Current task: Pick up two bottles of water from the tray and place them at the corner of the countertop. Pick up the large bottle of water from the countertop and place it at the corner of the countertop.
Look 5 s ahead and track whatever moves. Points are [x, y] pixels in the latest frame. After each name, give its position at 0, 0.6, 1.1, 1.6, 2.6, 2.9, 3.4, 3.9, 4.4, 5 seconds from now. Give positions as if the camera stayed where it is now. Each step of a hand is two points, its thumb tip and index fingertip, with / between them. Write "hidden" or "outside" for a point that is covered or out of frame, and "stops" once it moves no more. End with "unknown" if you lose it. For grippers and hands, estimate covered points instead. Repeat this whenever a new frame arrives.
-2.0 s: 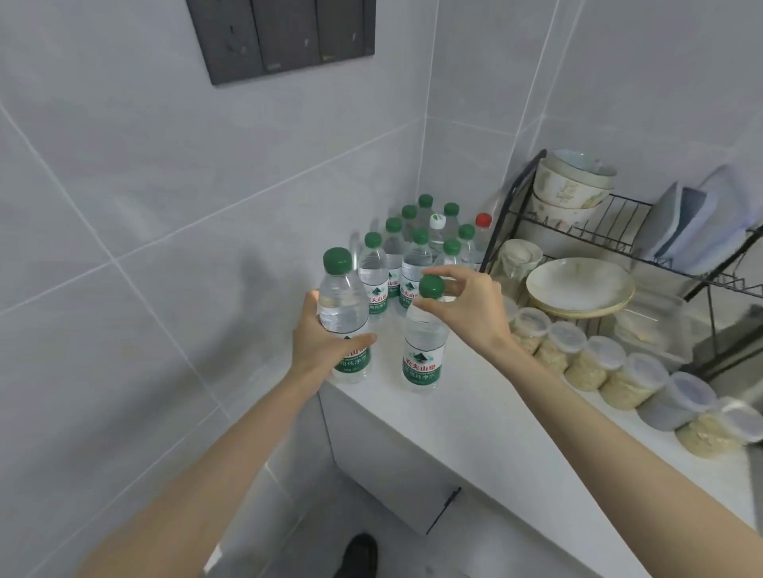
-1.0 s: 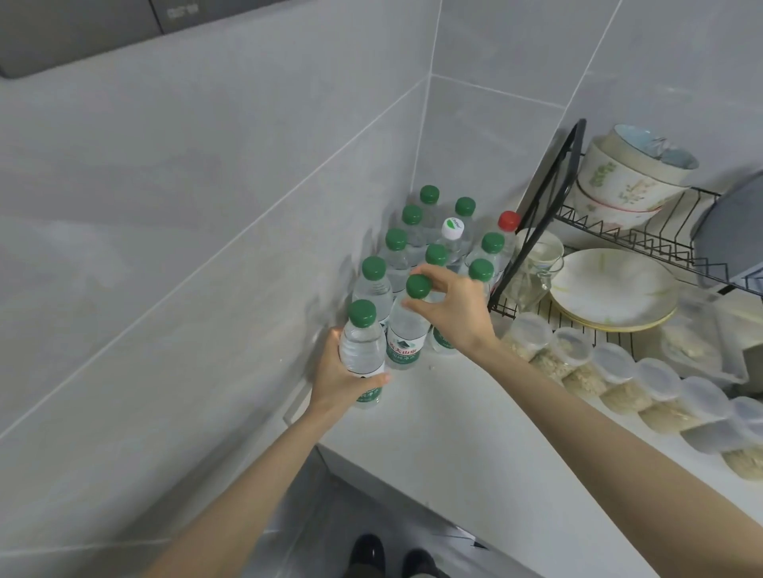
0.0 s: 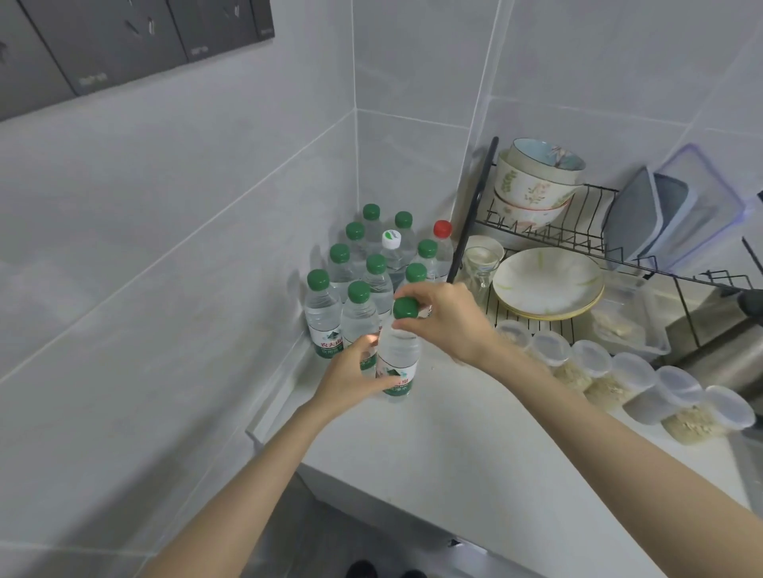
left hand: [404, 380]/[388, 342] [374, 370]/[383, 343] [390, 357]/[388, 326] [463, 339]/[466, 299] unknown
right hand: [395, 324]/[395, 299] [397, 320]/[393, 294] [445, 322]/[439, 288] [540, 361]/[542, 319] unknown

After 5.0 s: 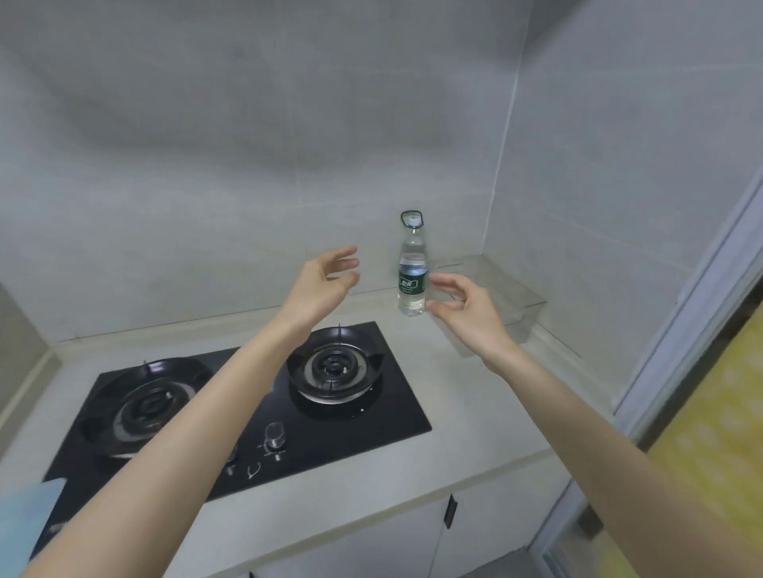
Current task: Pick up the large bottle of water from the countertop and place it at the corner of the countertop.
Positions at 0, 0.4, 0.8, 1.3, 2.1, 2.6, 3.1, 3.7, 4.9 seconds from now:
large water bottle with green handle: [412, 271] [412, 271] [412, 271] [412, 271] [413, 269] [418, 253] [413, 245] [384, 270] hidden
left hand: [356, 270]/[358, 246] [395, 231]/[394, 216] [408, 225]/[404, 221] [408, 231]/[403, 224] [393, 254]/[387, 247] [424, 259]/[397, 239] [441, 262]/[408, 229] [424, 286]/[386, 246] unknown
right hand: [427, 306]/[427, 278] [444, 257]/[443, 239] [450, 238]/[448, 225] [432, 229]/[431, 215] [411, 228]/[410, 224] [418, 206]/[421, 196] [426, 181]/[424, 171] [410, 194]/[407, 180] unknown

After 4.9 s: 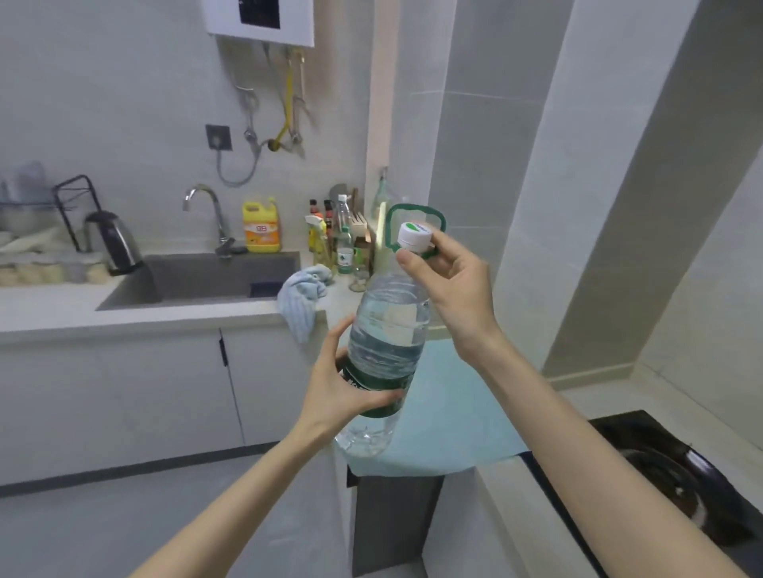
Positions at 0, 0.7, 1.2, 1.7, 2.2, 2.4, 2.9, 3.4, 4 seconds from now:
large water bottle with green handle: [385, 346] [146, 259] outside outside outside outside outside outside outside
left hand: [404, 396]/[363, 318] [172, 287]/[118, 239] outside outside outside outside outside outside outside
right hand: [398, 255]/[407, 224] [120, 180]/[119, 158] outside outside outside outside outside outside outside

